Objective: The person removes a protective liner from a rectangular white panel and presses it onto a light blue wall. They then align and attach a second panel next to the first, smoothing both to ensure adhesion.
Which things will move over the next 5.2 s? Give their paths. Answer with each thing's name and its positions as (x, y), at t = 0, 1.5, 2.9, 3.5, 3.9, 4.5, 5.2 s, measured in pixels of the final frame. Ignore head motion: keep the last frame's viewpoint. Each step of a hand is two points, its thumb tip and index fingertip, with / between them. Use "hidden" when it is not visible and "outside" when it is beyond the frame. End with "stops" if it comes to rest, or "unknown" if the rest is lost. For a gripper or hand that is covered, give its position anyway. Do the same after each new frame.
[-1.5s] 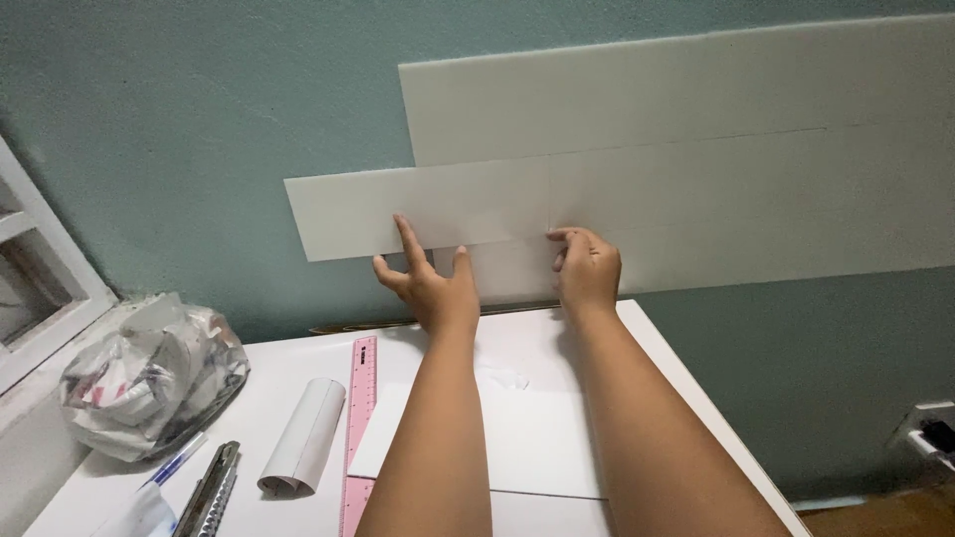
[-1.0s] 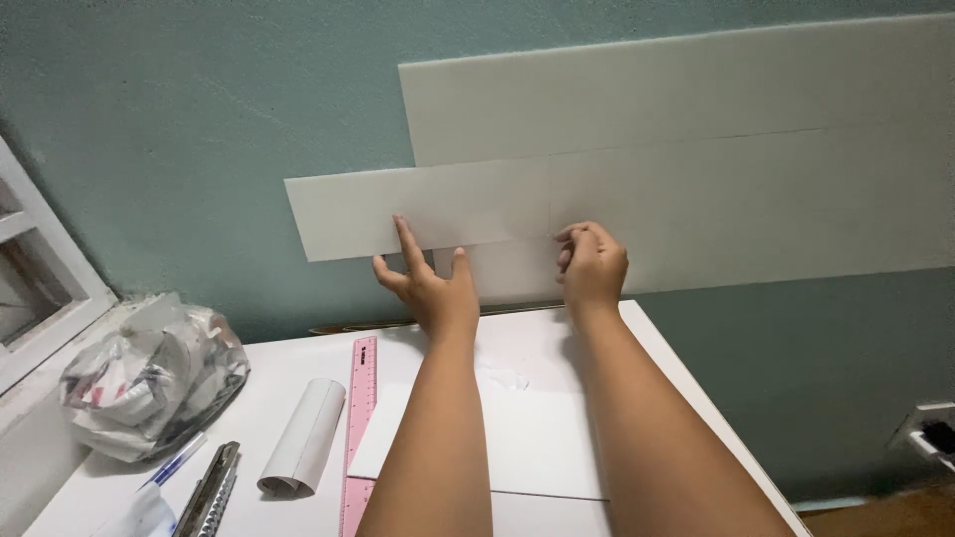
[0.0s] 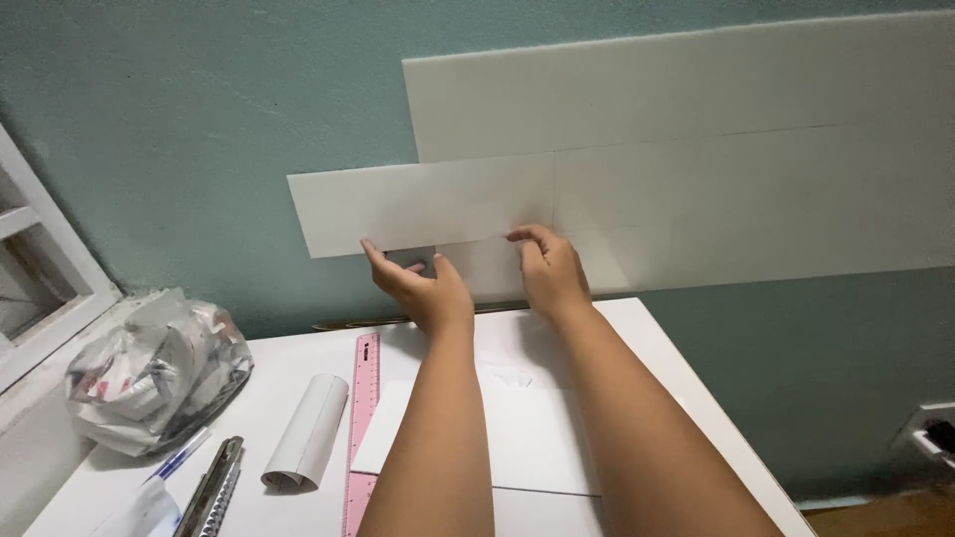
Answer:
left hand: (440, 263)/(369, 250) (439, 270)/(369, 250) (433, 272)/(382, 248) (432, 268)/(381, 248) (431, 267)/(381, 251) (396, 258)/(373, 251) (397, 257)/(374, 249)
right hand: (527, 252)/(508, 244) (468, 274)/(449, 244) (536, 239)/(551, 163) (471, 259)/(470, 172) (460, 255)/(444, 168) (472, 241)/(460, 173) (495, 240)/(522, 248)

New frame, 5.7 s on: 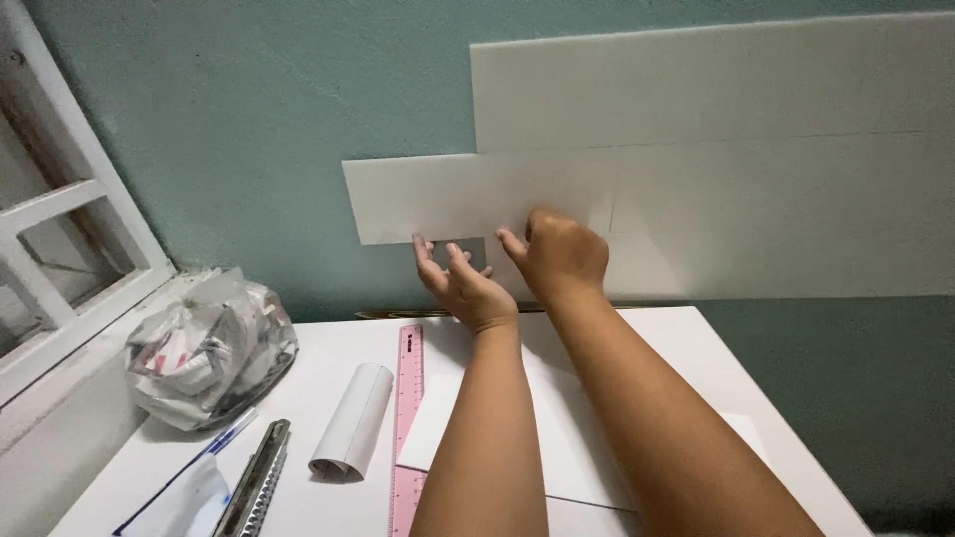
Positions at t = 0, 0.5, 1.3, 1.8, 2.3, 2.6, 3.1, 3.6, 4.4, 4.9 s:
left hand: (447, 248)/(422, 241) (450, 247)/(422, 238) (454, 244)/(427, 233) (454, 245)/(433, 232) (455, 244)/(438, 231) (455, 245)/(436, 232) (442, 250)/(422, 241) (440, 250)/(418, 242) (435, 249)/(412, 249) (425, 245)/(422, 249)
right hand: (504, 234)/(534, 246) (489, 240)/(523, 251) (528, 245)/(547, 251) (617, 225)/(606, 230) (618, 240)/(616, 239) (655, 231)/(645, 238) (707, 260)/(687, 258) (707, 260)/(683, 257) (645, 234)/(637, 246) (654, 234)/(636, 246)

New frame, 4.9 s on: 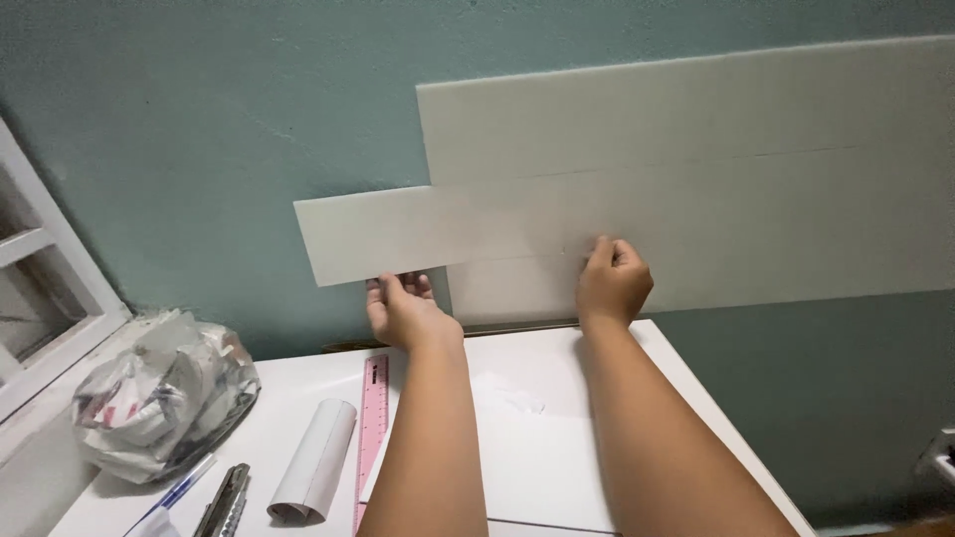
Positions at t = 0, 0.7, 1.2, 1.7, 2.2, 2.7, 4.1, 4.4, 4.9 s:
rectangular white panel: (436, 227) (434, 228) (435, 230) (436, 237) (429, 268) (428, 270) (327, 168) (294, 184) (251, 197)
left hand: (383, 274)/(381, 277) (372, 278)/(376, 280) (370, 277)/(371, 277) (375, 290)/(381, 288) (357, 325)/(365, 337) (359, 321)/(368, 328) (219, 104)/(242, 251) (186, 117)/(243, 255) (235, 115)/(174, 244)
right hand: (603, 251)/(587, 264) (606, 247)/(586, 262) (613, 244)/(588, 260) (616, 241)/(587, 258) (617, 241)/(590, 260) (549, 261)/(543, 268) (534, 215)/(539, 180) (540, 186)/(547, 171) (565, 153)/(556, 159)

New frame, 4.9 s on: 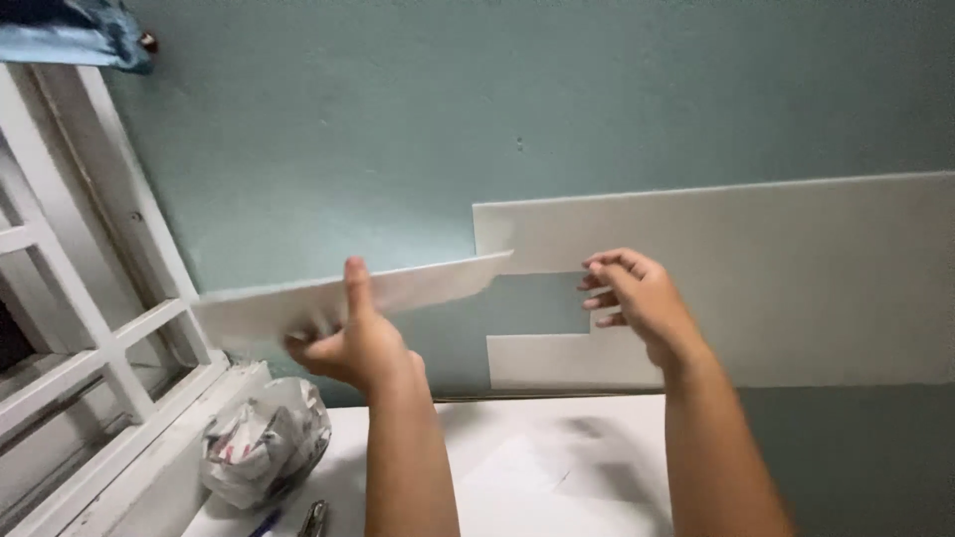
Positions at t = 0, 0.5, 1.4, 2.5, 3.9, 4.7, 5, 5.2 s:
rectangular white panel: (354, 303) (362, 236) (358, 252) stops
left hand: (354, 252)/(294, 333) (382, 269)/(418, 196) (388, 286)/(415, 238) stops
right hand: (593, 266)/(585, 264) (594, 209)/(575, 216) (514, 286)/(515, 232) stops

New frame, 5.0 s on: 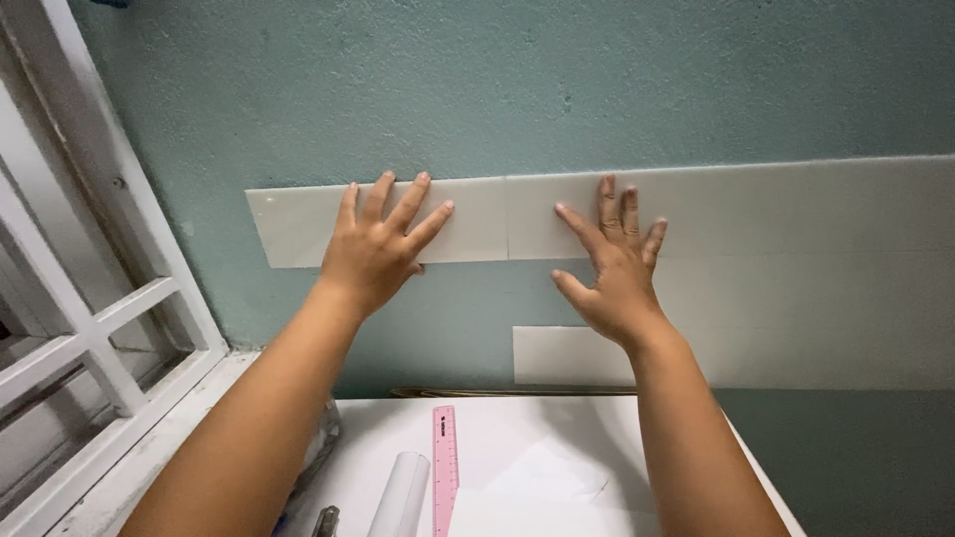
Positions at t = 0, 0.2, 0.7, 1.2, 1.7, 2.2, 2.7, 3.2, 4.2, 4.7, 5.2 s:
rectangular white panel: (382, 224) (381, 222) (381, 221) (382, 220) (382, 220) (381, 220) (383, 220) (384, 219) (293, 140) (424, 218) (419, 182)
left hand: (413, 264)/(448, 209) (415, 262)/(448, 207) (415, 261)/(448, 208) (415, 260)/(447, 207) (416, 260)/(448, 207) (415, 260)/(448, 208) (417, 261)/(449, 207) (417, 258)/(450, 205) (308, 102)/(202, 168) (326, 181)/(358, 230) (476, 194)/(345, 215)
right hand: (556, 277)/(558, 211) (555, 274)/(558, 209) (555, 274)/(558, 207) (554, 275)/(558, 208) (555, 274)/(559, 206) (555, 274)/(559, 208) (556, 273)/(559, 207) (554, 273)/(559, 205) (582, 245)/(580, 191) (548, 237)/(539, 222) (546, 222)/(550, 197)

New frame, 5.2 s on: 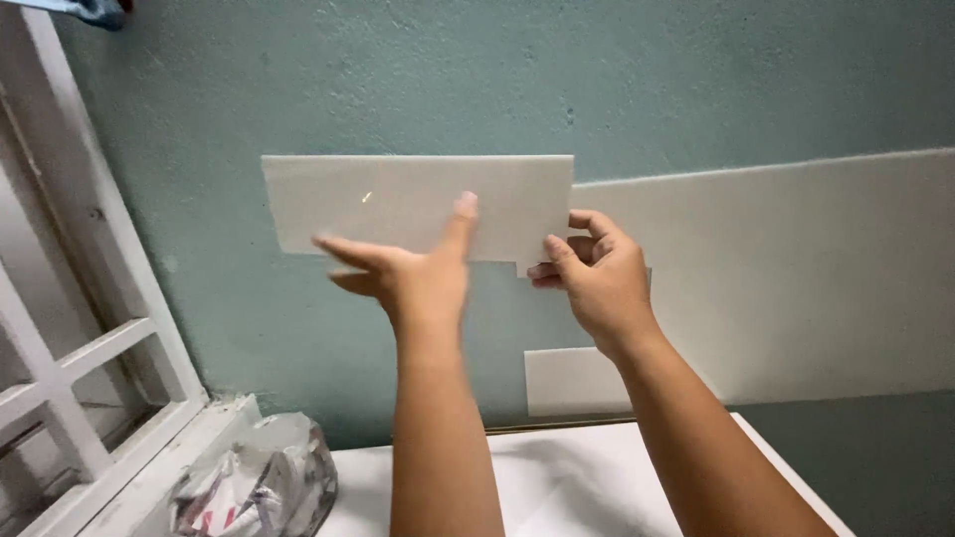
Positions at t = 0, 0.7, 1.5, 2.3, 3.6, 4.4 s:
rectangular white panel: (418, 206) (379, 275) (369, 270) (377, 248) stops
left hand: (478, 212)/(339, 244) (406, 221)/(344, 301) (375, 196)/(333, 304) (404, 247)/(349, 292) (408, 268)/(345, 307) (427, 272)/(348, 304)
right hand: (550, 240)/(550, 217) (514, 297)/(518, 283) (529, 255)/(518, 208) (518, 250)/(519, 232) (589, 215)/(578, 211) (587, 214)/(577, 211)

